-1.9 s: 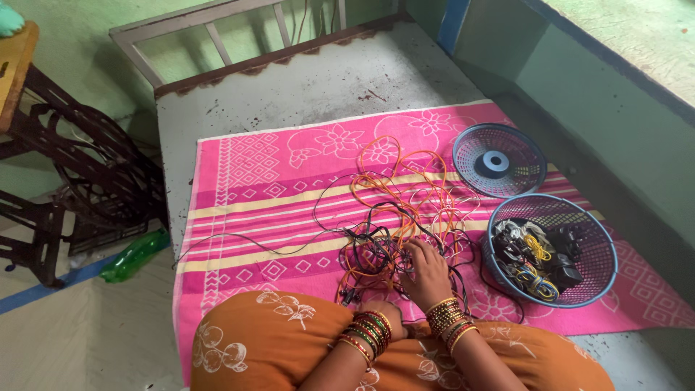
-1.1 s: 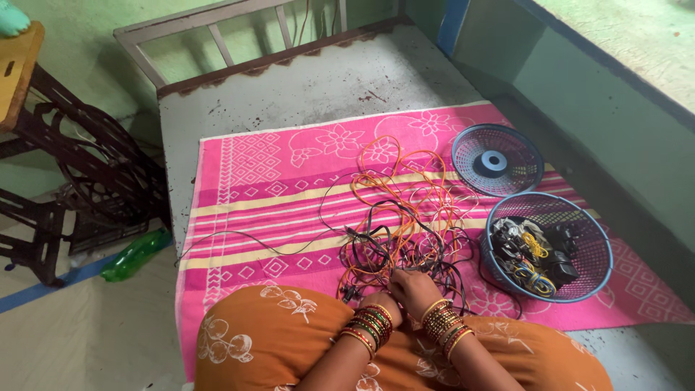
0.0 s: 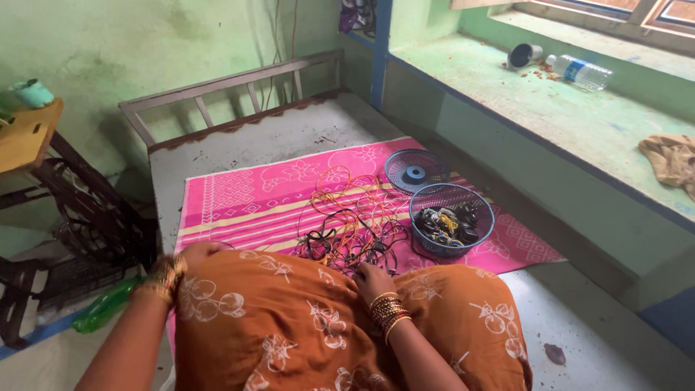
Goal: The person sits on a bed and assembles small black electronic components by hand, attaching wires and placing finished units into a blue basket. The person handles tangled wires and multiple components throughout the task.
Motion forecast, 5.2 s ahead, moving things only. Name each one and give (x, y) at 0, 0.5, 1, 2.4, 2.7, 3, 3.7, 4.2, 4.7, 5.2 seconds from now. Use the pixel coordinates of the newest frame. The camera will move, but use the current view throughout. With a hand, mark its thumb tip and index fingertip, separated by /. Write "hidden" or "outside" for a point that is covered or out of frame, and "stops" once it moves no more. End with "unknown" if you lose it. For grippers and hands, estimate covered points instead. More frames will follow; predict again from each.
thin black cable: (356, 272) (349, 280) (347, 281) (350, 225) (350, 232) (381, 245) (285, 209) (375, 249) (365, 252) (357, 247)
left hand: (223, 271)/(226, 266) (194, 343)/(193, 336) (191, 346)/(190, 342) (277, 214)/(286, 225) (296, 226)/(289, 207) (358, 245)/(356, 214) (236, 209)/(248, 207) (363, 265)/(361, 259) (350, 241)/(365, 247) (349, 233)/(370, 233)
right hand: (355, 275)/(360, 273) (346, 288)/(353, 286) (344, 289)/(351, 287) (432, 230)/(428, 227) (431, 231)/(424, 226) (407, 247)/(398, 246) (422, 243)/(422, 251) (411, 235)/(406, 237) (386, 250)/(387, 244) (356, 258)/(362, 244)

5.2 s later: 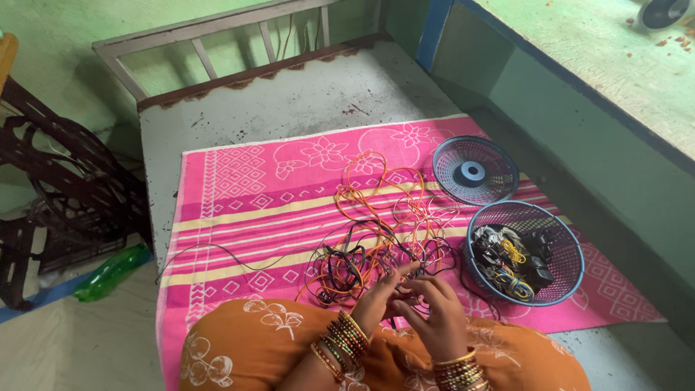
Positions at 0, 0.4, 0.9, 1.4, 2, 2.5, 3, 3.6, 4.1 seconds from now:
thin black cable: (402, 287) (397, 280) (383, 284) (366, 268) (328, 250) (393, 279) (343, 260) (367, 267) (425, 310)
left hand: (392, 269)/(416, 264) (373, 257)/(398, 258) (385, 265)/(393, 266) (344, 246)/(368, 253) (296, 235)/(324, 235) (396, 267)/(408, 277) (333, 239)/(353, 246) (361, 244)/(368, 274) (429, 320)/(423, 323)
right hand: (400, 304)/(408, 287) (433, 288)/(431, 283) (394, 303)/(398, 304) (413, 291)/(408, 290) (457, 278)/(456, 279) (399, 305)/(405, 300) (410, 308)/(410, 316) (485, 277)/(475, 280) (461, 276)/(454, 275)

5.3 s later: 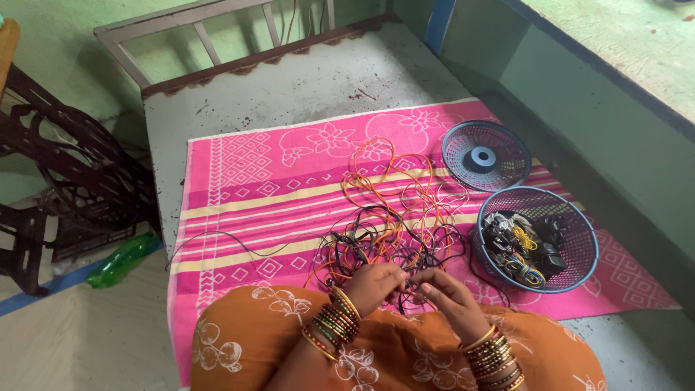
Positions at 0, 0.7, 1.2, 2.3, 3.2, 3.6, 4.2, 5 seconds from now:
thin black cable: (408, 282) (358, 249) (389, 308) (400, 279) (345, 246) (379, 280) (412, 308) (409, 306)
left hand: (402, 273)/(399, 290) (345, 235)/(361, 238) (377, 301)/(378, 319) (391, 276)/(404, 286) (333, 242)/(343, 221) (378, 267)/(385, 261) (404, 307)/(424, 303) (402, 299)/(422, 304)
right hand: (424, 286)/(413, 280) (466, 267)/(464, 270) (525, 266)/(526, 266) (437, 282)/(444, 254) (409, 313)/(410, 311) (414, 332)/(411, 331) (456, 294)/(455, 292) (458, 290)/(458, 291)

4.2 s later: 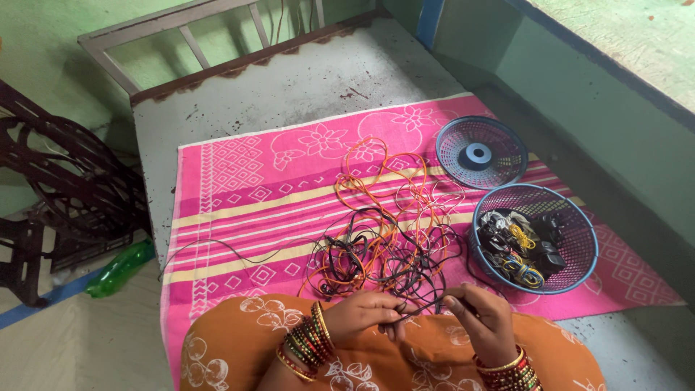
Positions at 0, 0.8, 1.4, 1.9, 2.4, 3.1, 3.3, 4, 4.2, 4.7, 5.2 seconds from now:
thin black cable: (404, 315) (401, 312) (336, 263) (416, 330) (396, 304) (344, 254) (360, 262) (424, 325) (430, 333) (418, 327) (428, 304)
left hand: (395, 314)/(416, 309) (394, 306)/(415, 310) (327, 249)/(340, 262) (404, 334)/(408, 353) (387, 293)/(388, 313) (333, 245)/(341, 228) (359, 256)/(367, 247) (415, 328)/(439, 325) (421, 341)/(448, 335) (424, 346)/(430, 335) (420, 314)/(430, 308)
right hand: (448, 300)/(447, 297) (450, 296)/(451, 296) (463, 276)/(465, 281) (519, 257)/(516, 258) (528, 255)/(529, 255) (379, 356)/(383, 349) (396, 360)/(401, 358) (469, 283)/(466, 286) (465, 284)/(464, 286) (460, 280)/(459, 281) (458, 271)/(456, 269)

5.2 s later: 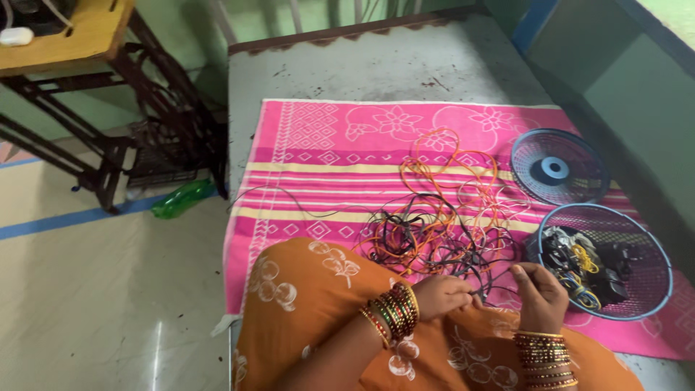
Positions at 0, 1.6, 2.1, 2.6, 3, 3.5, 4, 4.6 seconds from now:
thin black cable: (478, 293) (413, 262) (410, 261) (414, 265) (418, 271) (453, 299) (449, 285) (428, 251)
left hand: (470, 299)/(479, 297) (410, 247)/(419, 256) (407, 244)/(416, 251) (411, 247)/(422, 256) (418, 253)/(428, 263) (454, 291)/(461, 304) (449, 277)/(465, 282) (425, 247)/(436, 230)

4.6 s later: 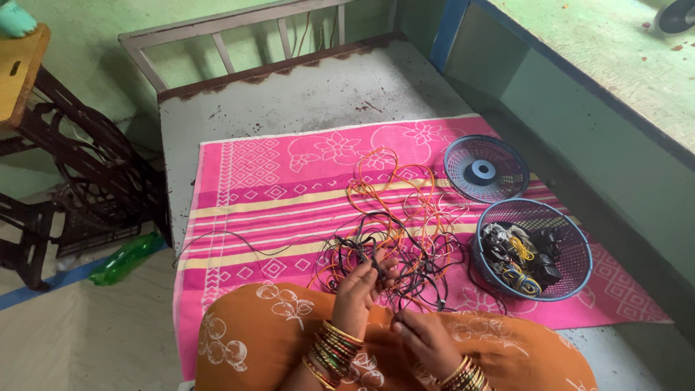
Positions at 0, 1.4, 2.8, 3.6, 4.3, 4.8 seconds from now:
thin black cable: (379, 272) (385, 232) (389, 267) (397, 251) (378, 237) (374, 234)
left hand: (373, 269)/(382, 250) (383, 235)/(393, 219) (384, 263)/(395, 265) (386, 243)/(410, 236) (380, 236)/(390, 227) (378, 231)/(390, 232)
right hand: (396, 326)/(400, 329) (400, 274)/(399, 280) (479, 252)/(480, 251) (415, 263)/(417, 262) (387, 291)/(393, 290) (384, 298)/(387, 295)

